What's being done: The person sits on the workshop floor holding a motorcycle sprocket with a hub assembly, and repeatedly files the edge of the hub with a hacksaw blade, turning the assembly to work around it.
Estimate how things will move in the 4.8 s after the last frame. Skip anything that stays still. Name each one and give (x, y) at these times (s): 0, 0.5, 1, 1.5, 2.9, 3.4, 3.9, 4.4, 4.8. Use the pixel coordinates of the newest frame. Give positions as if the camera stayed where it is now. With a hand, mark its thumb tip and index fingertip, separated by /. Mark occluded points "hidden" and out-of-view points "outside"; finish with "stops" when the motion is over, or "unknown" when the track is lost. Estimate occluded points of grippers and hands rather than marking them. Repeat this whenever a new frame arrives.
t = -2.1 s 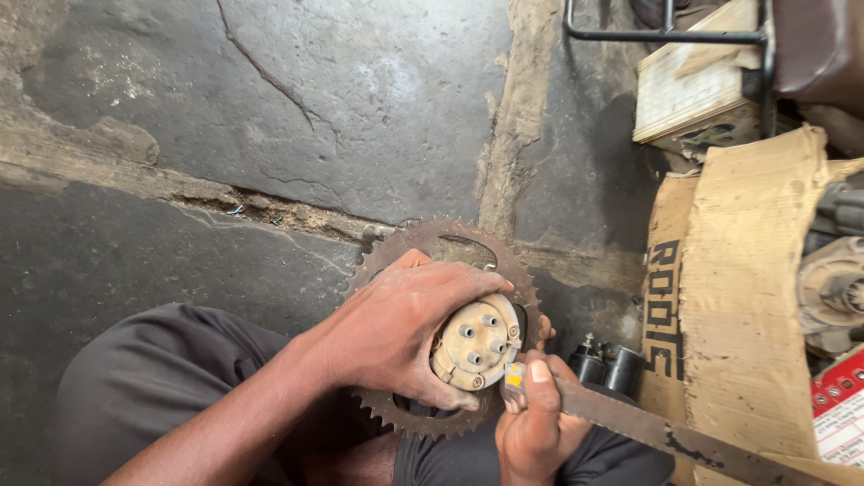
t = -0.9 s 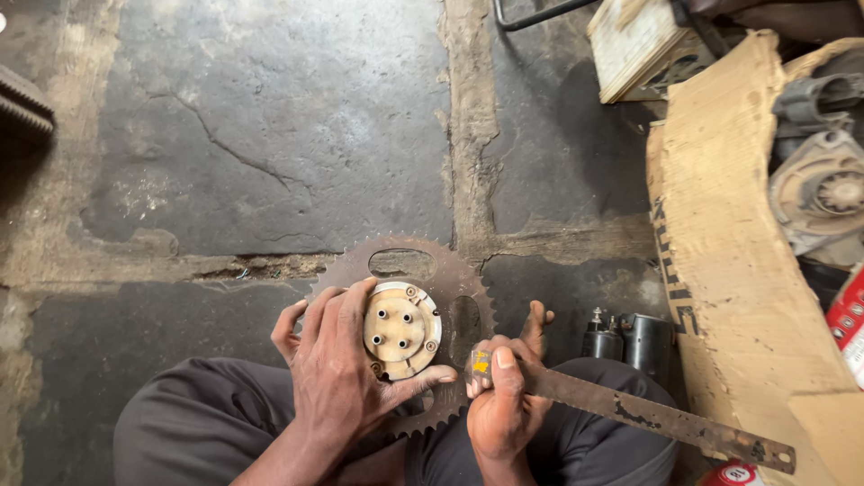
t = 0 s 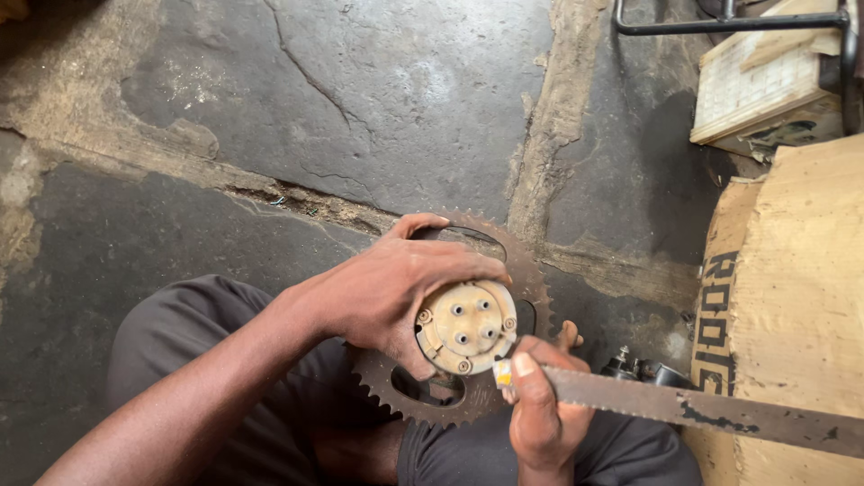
rusty hacksaw blade with yellow mark: (682, 408) (668, 438) (681, 423) (668, 436) (668, 455) (654, 462) (642, 468) (642, 484) (666, 455)
right hand: (526, 360)/(513, 381) (527, 361)/(510, 371) (529, 363)/(514, 363) (526, 374)/(518, 382) (526, 373)/(512, 377) (521, 375)/(513, 369) (515, 368)/(503, 392) (523, 371)/(503, 384) (582, 393)/(559, 424)

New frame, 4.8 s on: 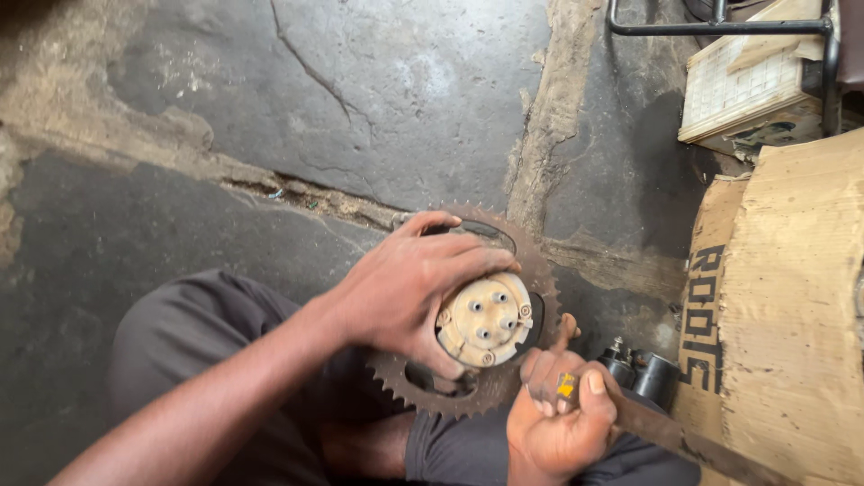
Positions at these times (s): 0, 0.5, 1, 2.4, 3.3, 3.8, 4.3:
rusty hacksaw blade with yellow mark: (675, 437) (659, 446) (631, 463) (555, 483) (698, 386) (697, 425) (687, 436)
left hand: (458, 376)/(511, 263) (486, 384)/(494, 249) (467, 391)/(511, 256) (456, 376)/(499, 258) (456, 379)/(501, 259) (458, 379)/(497, 253) (462, 385)/(499, 254)
right hand: (593, 381)/(570, 411) (567, 364)/(550, 373) (537, 351)/(528, 354) (514, 378)/(522, 372) (536, 358)/(531, 365) (558, 356)/(540, 366) (541, 361)/(521, 380)

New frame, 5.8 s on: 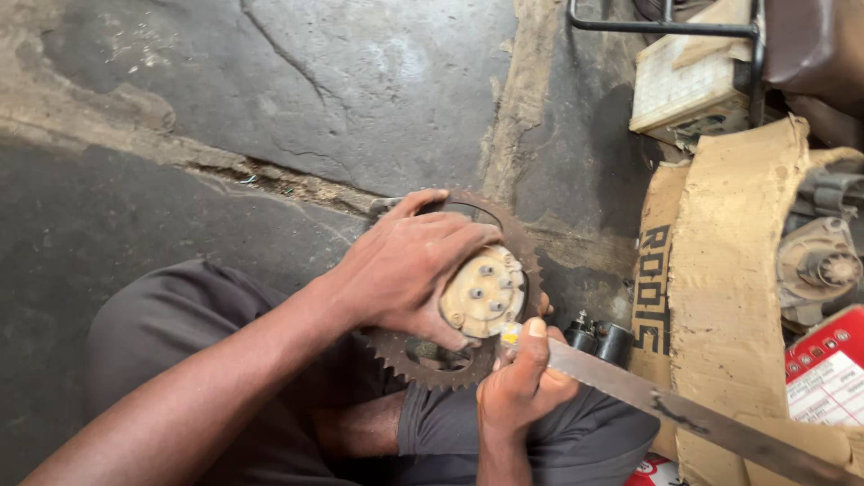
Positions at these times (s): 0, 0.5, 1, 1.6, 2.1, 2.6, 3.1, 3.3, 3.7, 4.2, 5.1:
rusty hacksaw blade with yellow mark: (659, 402) (652, 406) (640, 410) (650, 409) (641, 416) (642, 415) (655, 391) (653, 395) (649, 393) (647, 400) (646, 409)
right hand: (535, 330)/(514, 348) (532, 332)/(514, 352) (530, 336)/(511, 341) (526, 335)/(528, 339) (534, 335)/(516, 348) (534, 336)/(527, 346) (534, 337)/(542, 332) (529, 338)/(526, 336) (528, 336)/(514, 344) (534, 332)/(524, 331) (523, 336)/(508, 364)

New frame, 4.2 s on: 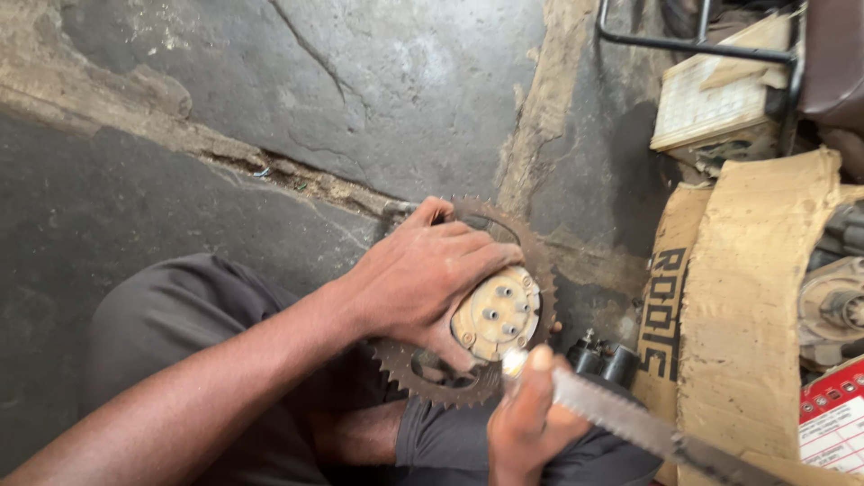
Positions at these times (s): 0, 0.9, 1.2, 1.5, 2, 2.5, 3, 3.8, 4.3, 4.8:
rusty hacksaw blade with yellow mark: (661, 437) (661, 447) (594, 438) (561, 456) (622, 430) (689, 424) (708, 452) (752, 380) (694, 359) (683, 398)
right hand: (546, 355)/(536, 352) (535, 358)/(517, 386) (529, 363)/(535, 373) (515, 371)/(528, 367) (574, 362)/(587, 361) (642, 351)/(639, 336) (589, 355)/(603, 345) (588, 358)/(584, 350) (554, 340)/(542, 343) (566, 350)/(549, 355)

